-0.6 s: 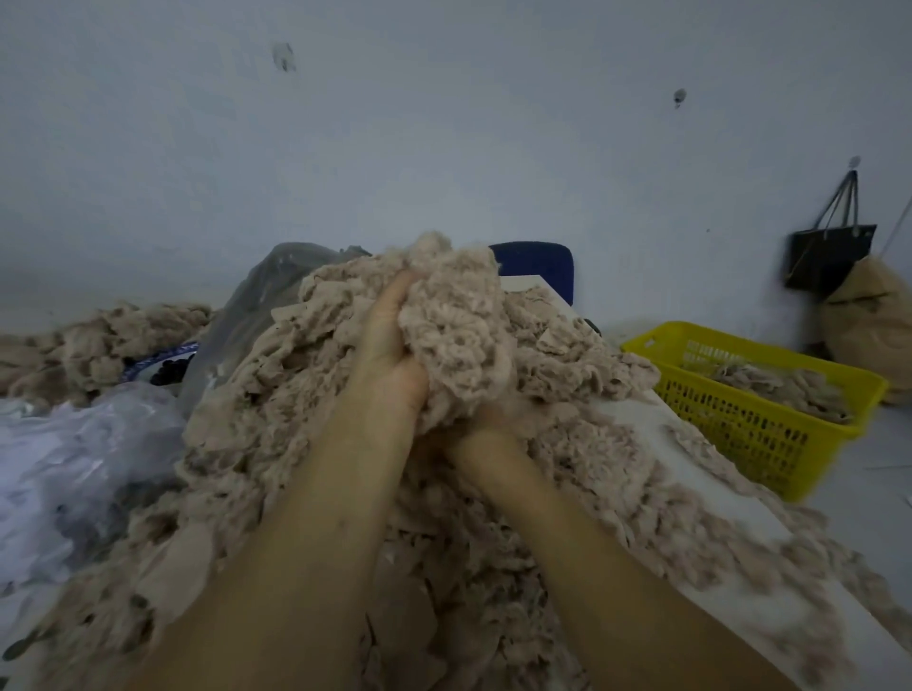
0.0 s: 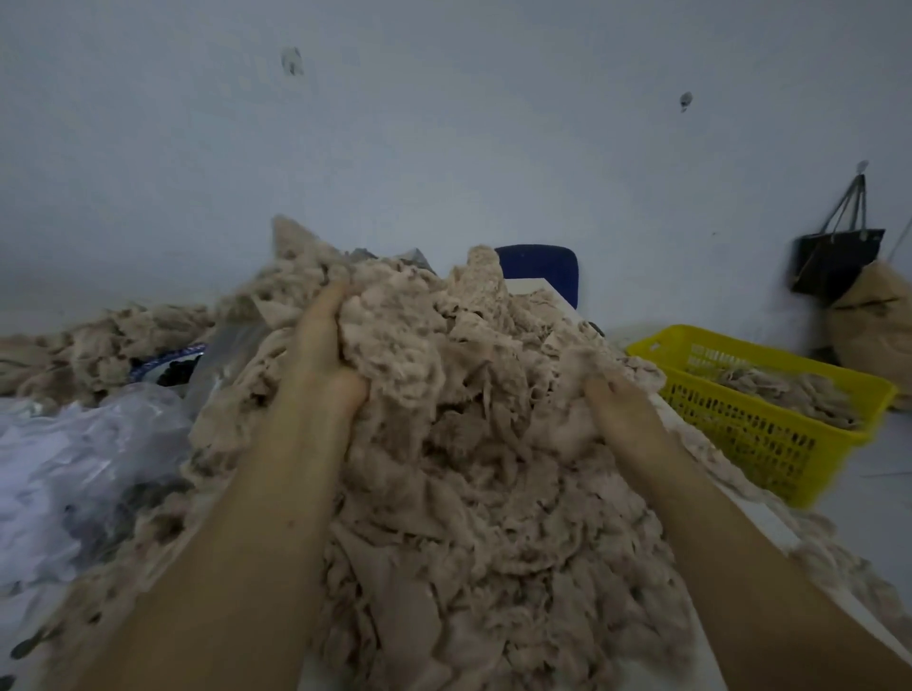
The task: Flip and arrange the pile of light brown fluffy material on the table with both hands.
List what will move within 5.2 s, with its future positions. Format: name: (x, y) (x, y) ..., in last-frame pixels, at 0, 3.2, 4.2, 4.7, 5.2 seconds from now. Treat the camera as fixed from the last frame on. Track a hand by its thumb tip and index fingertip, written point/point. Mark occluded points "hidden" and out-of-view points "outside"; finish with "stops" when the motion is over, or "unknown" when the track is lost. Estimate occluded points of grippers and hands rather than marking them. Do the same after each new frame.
light brown fluffy material: (442, 385) (473, 374) (546, 435) (499, 438) (492, 417)
left hand: (360, 284)/(393, 280) (517, 366)/(508, 358) (562, 374)/(567, 370) (424, 401)/(437, 404) (489, 374)/(519, 388)
right hand: (588, 372)/(578, 363) (521, 356)/(519, 364) (795, 349)/(724, 341) (573, 404)/(565, 408) (508, 433)/(501, 404)

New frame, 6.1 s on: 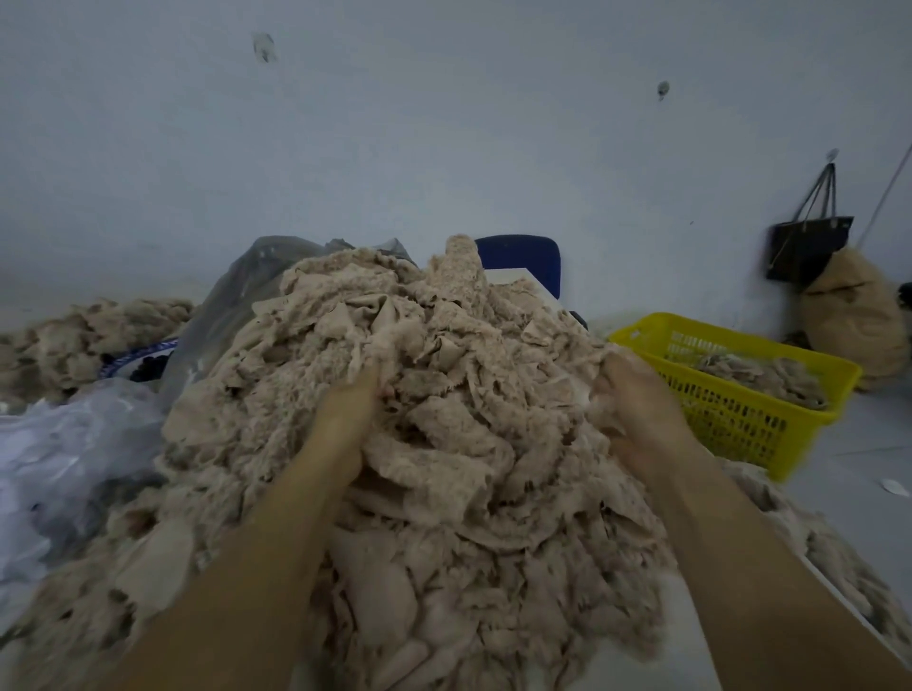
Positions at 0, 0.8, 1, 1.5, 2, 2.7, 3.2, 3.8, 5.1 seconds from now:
light brown fluffy material: (463, 427) (448, 348) (427, 404) (409, 432) (443, 401) (422, 424) (433, 411) (468, 415) (409, 405)
left hand: (379, 353)/(396, 385) (482, 380)/(481, 391) (356, 347)/(373, 348) (389, 324)/(428, 368) (412, 349)/(439, 351) (392, 360)/(420, 371) (344, 362)/(345, 375) (459, 365)/(440, 366) (398, 380)/(428, 379)
right hand: (592, 359)/(592, 373) (474, 351)/(465, 385) (543, 376)/(543, 381) (436, 425)/(428, 413) (489, 334)/(468, 372) (511, 396)/(526, 416) (573, 363)/(556, 365) (537, 333)/(525, 361) (432, 372)/(425, 379)

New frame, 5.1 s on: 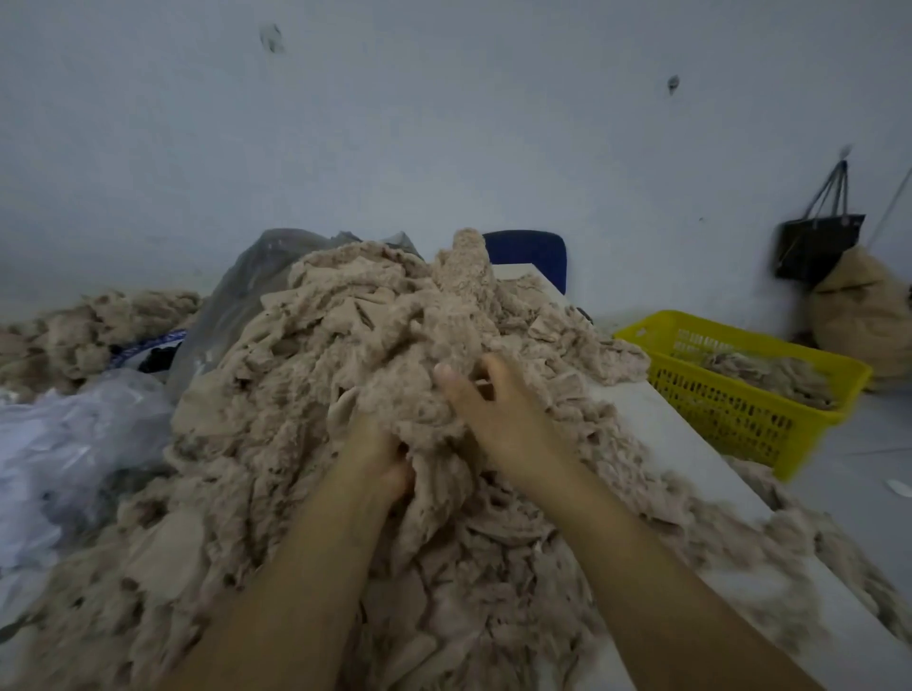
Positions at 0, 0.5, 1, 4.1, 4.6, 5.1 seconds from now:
light brown fluffy material: (420, 399) (453, 404) (411, 410) (424, 444) (404, 457) (413, 438)
right hand: (445, 366)/(437, 373) (485, 321)/(464, 341) (524, 382)/(521, 416) (559, 392)/(555, 367) (410, 409)/(400, 349) (516, 374)/(495, 357)

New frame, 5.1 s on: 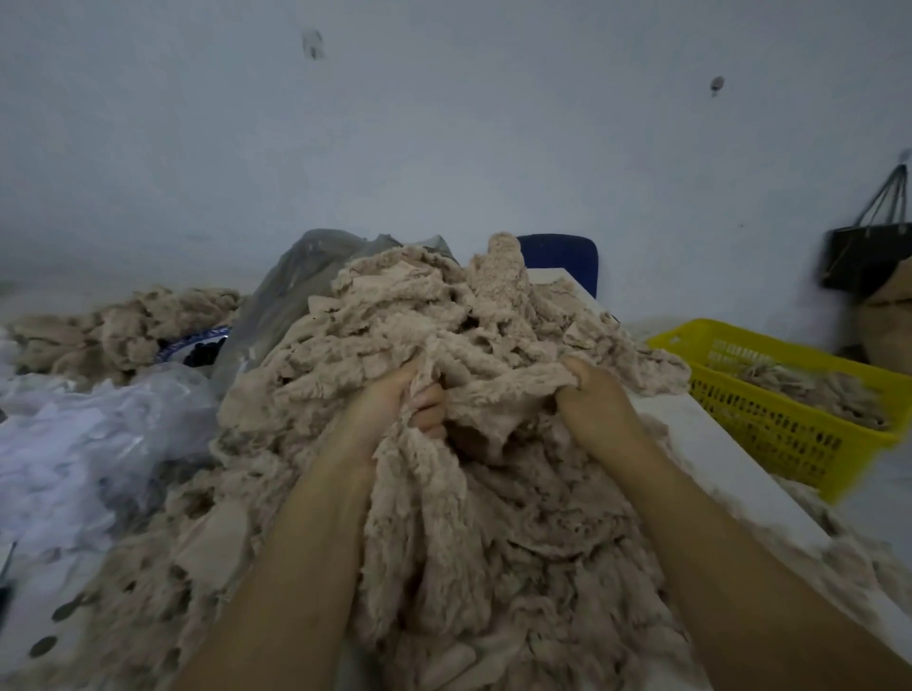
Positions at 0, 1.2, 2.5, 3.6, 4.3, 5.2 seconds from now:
light brown fluffy material: (449, 442) (422, 416) (464, 432) (434, 393) (466, 431) (506, 417)
left hand: (424, 354)/(440, 395) (363, 341)/(357, 394) (432, 357)/(452, 370) (489, 398)/(471, 452) (465, 349)/(498, 361) (469, 353)/(428, 327)
right hand: (555, 381)/(534, 363) (507, 419)/(496, 416) (578, 382)/(586, 410) (473, 403)/(464, 401) (482, 370)/(474, 353) (605, 394)/(590, 417)

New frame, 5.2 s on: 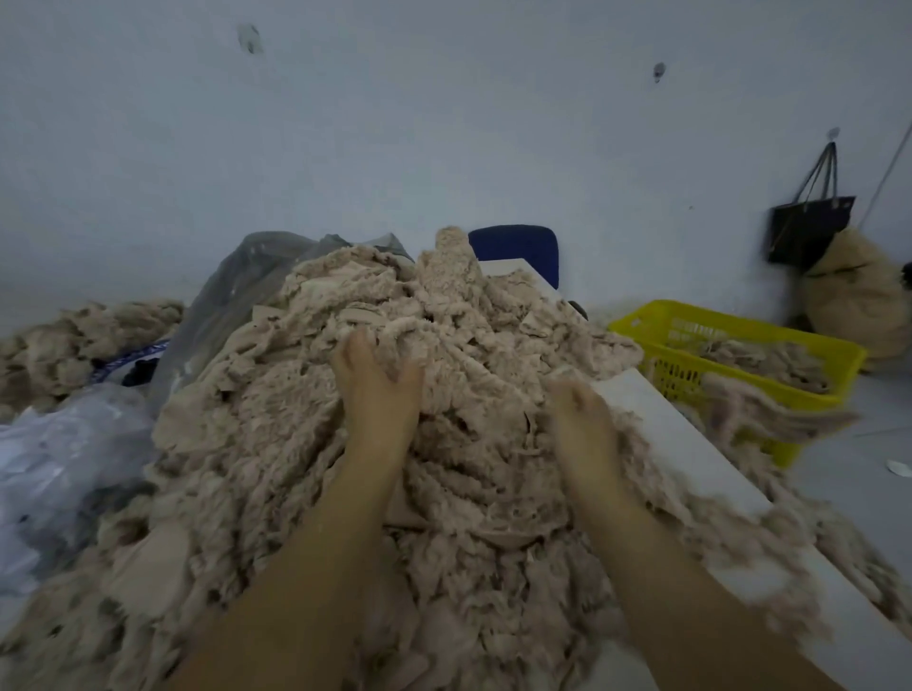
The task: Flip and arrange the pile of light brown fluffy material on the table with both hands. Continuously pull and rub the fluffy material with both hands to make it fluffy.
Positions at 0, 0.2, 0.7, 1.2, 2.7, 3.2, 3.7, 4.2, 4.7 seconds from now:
light brown fluffy material: (456, 413) (446, 385) (477, 417) (411, 416) (420, 401) (450, 437) (451, 424) (411, 405) (451, 421)
left hand: (414, 351)/(372, 327) (413, 359)/(403, 358) (487, 464)/(487, 461) (297, 369)/(282, 370) (480, 473)/(495, 481) (325, 348)/(315, 361) (318, 347)/(329, 361) (385, 335)/(401, 334) (310, 357)/(304, 360)
right hand: (552, 382)/(540, 406) (488, 393)/(471, 411) (567, 344)/(542, 371) (621, 356)/(609, 384) (440, 385)/(442, 404) (506, 395)/(481, 417) (580, 330)/(543, 327) (433, 440)/(426, 445) (534, 371)/(506, 387)

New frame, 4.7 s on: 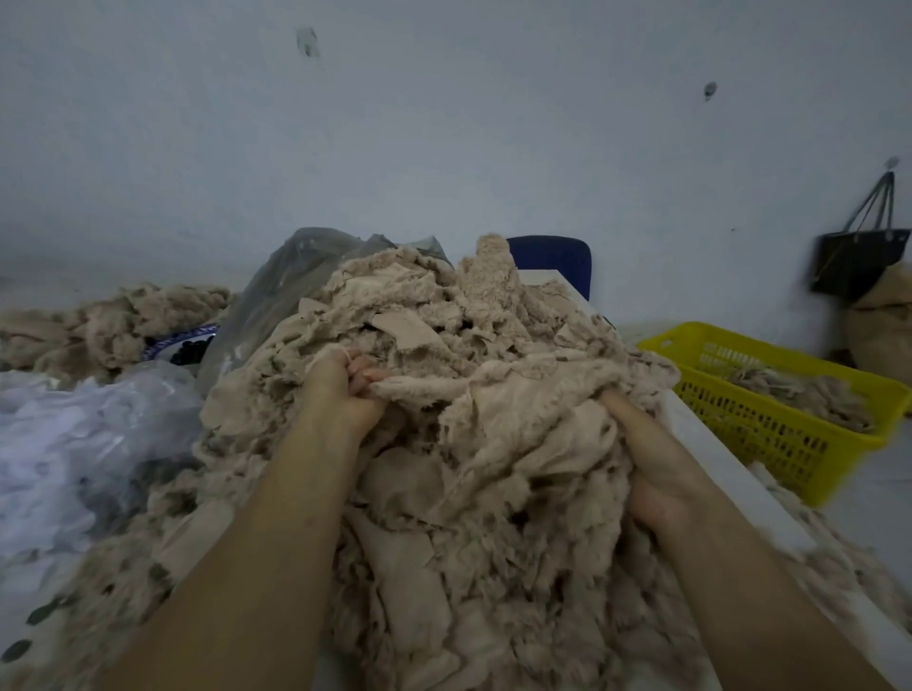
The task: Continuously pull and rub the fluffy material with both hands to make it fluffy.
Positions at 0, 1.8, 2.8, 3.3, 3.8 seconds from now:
light brown fluffy material: (492, 427) (443, 418) (438, 394) (417, 400) (397, 405)
left hand: (357, 352)/(352, 355) (408, 314)/(404, 338) (387, 299)/(379, 320) unknown
right hand: (580, 385)/(553, 398) (556, 392)/(550, 409) (430, 439)/(451, 468) unknown

